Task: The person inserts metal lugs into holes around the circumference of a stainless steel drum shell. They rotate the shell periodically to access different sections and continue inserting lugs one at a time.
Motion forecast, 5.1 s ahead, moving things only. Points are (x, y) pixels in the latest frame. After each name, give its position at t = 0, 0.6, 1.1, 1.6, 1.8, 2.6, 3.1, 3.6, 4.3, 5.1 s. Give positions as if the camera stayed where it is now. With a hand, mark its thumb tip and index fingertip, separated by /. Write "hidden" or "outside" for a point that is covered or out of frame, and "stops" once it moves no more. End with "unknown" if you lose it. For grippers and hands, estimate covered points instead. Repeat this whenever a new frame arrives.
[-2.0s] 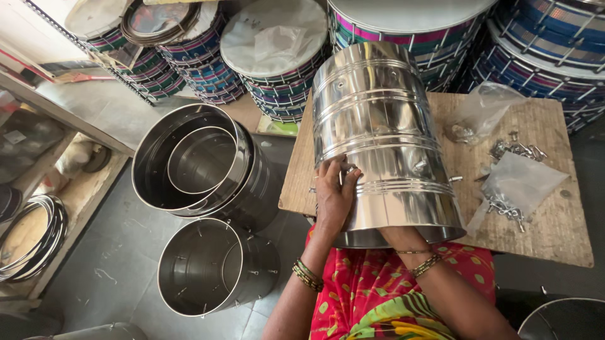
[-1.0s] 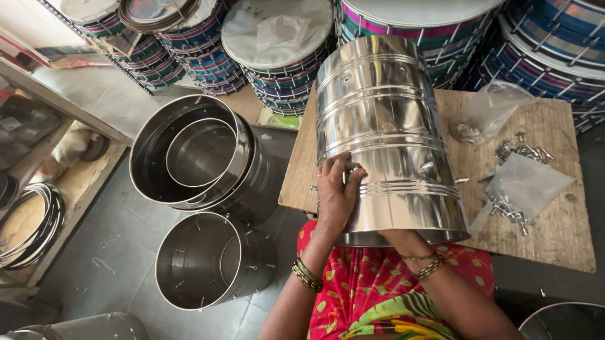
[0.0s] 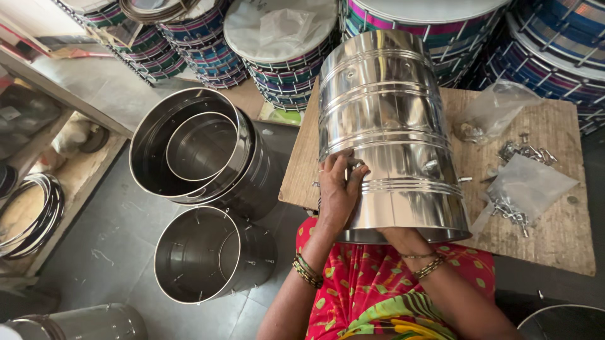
right hand: (385, 190)/(372, 186) (374, 199)/(375, 185) (373, 202)/(374, 186) (392, 190)/(384, 181) (381, 196)/(381, 179) (380, 194)/(383, 176) (381, 193)/(385, 176) (381, 194)/(385, 177) (383, 194)/(388, 176) (382, 188)/(385, 170)

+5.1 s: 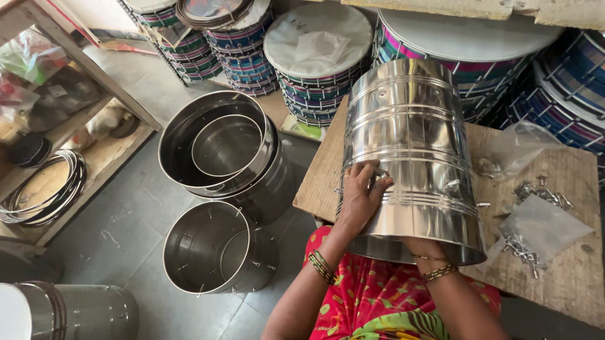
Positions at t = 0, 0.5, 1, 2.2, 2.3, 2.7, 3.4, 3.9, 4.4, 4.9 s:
stainless steel drum shell: (410, 159) (411, 158) (410, 155) (389, 184) (391, 186) (391, 178) (373, 164) (388, 173) (396, 162) (406, 149)
small metal lug: (380, 173) (378, 173) (379, 174) (408, 87) stops
left hand: (389, 180)/(382, 171) (388, 179)/(380, 172) (389, 181)/(379, 166) (306, 148)/(281, 130) (293, 165)/(278, 155) (288, 161)/(280, 160) (298, 236)/(303, 236) (391, 297)/(377, 299) (354, 273)/(355, 258) (366, 234)/(353, 197)
right hand: (400, 203)/(406, 187) (421, 197)/(413, 186) (421, 198)/(408, 189) (434, 287)/(440, 260) (441, 287)/(450, 256) (454, 271)/(455, 268) (478, 188)/(498, 177) (395, 226)/(411, 190) (393, 262)/(387, 228) (444, 254)/(455, 219)

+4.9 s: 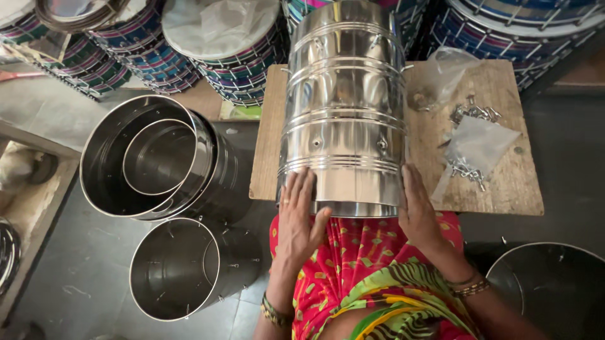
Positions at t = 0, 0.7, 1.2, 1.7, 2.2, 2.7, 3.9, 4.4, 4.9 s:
stainless steel drum shell: (344, 111) (359, 100) (362, 99) (376, 98) (377, 101) (370, 104) (354, 134) (352, 134) (358, 130)
small metal lug: hidden hidden hidden hidden (480, 177) (469, 176) hidden (361, 131) (361, 138)
left hand: (328, 208)/(306, 176) (333, 194)/(342, 175) (330, 201)/(346, 170) (341, 208)/(345, 164) (350, 207)/(345, 167) (351, 202)/(345, 163) (380, 182)/(368, 152) (361, 138)/(357, 132) (355, 144)/(351, 140)
right hand: (406, 202)/(407, 166) (388, 199)/(380, 175) (400, 195)/(393, 172) (423, 216)/(431, 196) (480, 177)/(482, 177) (468, 175)/(473, 173) (426, 141)/(421, 147) (371, 131)/(371, 130) (371, 135)/(369, 131)

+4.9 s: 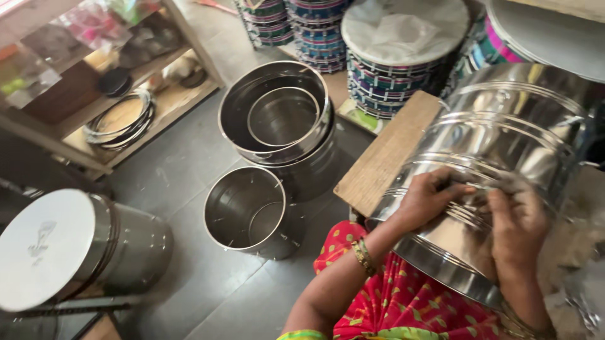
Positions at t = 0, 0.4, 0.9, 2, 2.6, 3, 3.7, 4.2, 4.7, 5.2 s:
stainless steel drum shell: (482, 179) (489, 172) (489, 164) (487, 161) (487, 162) (485, 160) (485, 163) (487, 163) stops
small metal lug: (480, 188) (468, 185) stops
left hand: (470, 190)/(466, 185) (466, 186)/(455, 188) (463, 184)/(454, 185) (462, 184)/(457, 183) (460, 184)/(457, 182) (460, 182)/(456, 181) (459, 183)/(453, 182) (458, 184)/(454, 182) (459, 184)/(456, 180) (458, 184)/(459, 179)
right hand: (494, 191)/(494, 187) (485, 189)/(483, 182) (485, 191)/(486, 178) (486, 192)/(484, 182) (482, 193)/(481, 179) (481, 189)/(477, 188) (483, 192)/(479, 181) (487, 194)/(485, 180) (484, 193)/(478, 183) (485, 195)/(483, 182)

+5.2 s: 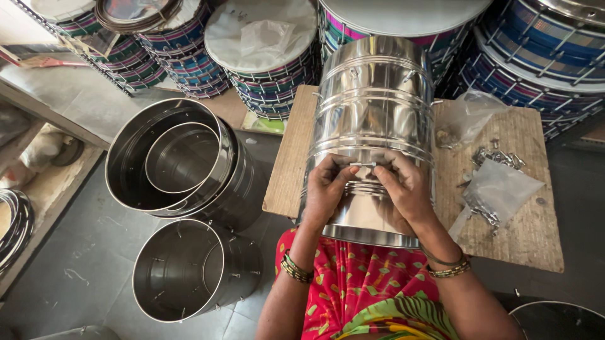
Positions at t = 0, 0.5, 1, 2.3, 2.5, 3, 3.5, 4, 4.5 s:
small metal lug: (363, 164) (351, 161) (339, 167) (346, 162) stops
left hand: (355, 169)/(354, 163) (347, 164)/(346, 161) (333, 167)/(328, 164) (352, 164)/(344, 159) (353, 164)/(344, 155) (353, 165)/(348, 157) (354, 166)/(346, 152) stops
right hand: (378, 170)/(372, 159) (379, 165)/(377, 161) (379, 162)/(376, 156) (364, 183)/(367, 169) (361, 182)/(365, 165) (363, 189)/(368, 173) (365, 187)/(369, 170) (367, 193)/(369, 175) (371, 192)/(373, 176)

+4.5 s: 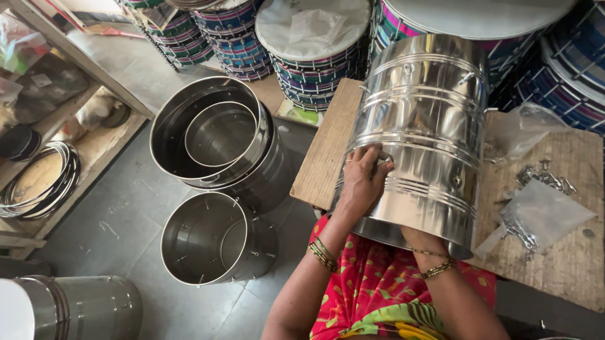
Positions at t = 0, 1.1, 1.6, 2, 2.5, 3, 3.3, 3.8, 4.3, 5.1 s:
right hand: (403, 195)/(409, 178) (406, 197)/(410, 182) (398, 200)/(404, 186) (407, 195)/(414, 183) (405, 193)/(411, 180) (405, 195)/(411, 179) (404, 195)/(410, 180) (404, 193)/(408, 178) (402, 196)/(405, 177) (392, 208)/(390, 204)

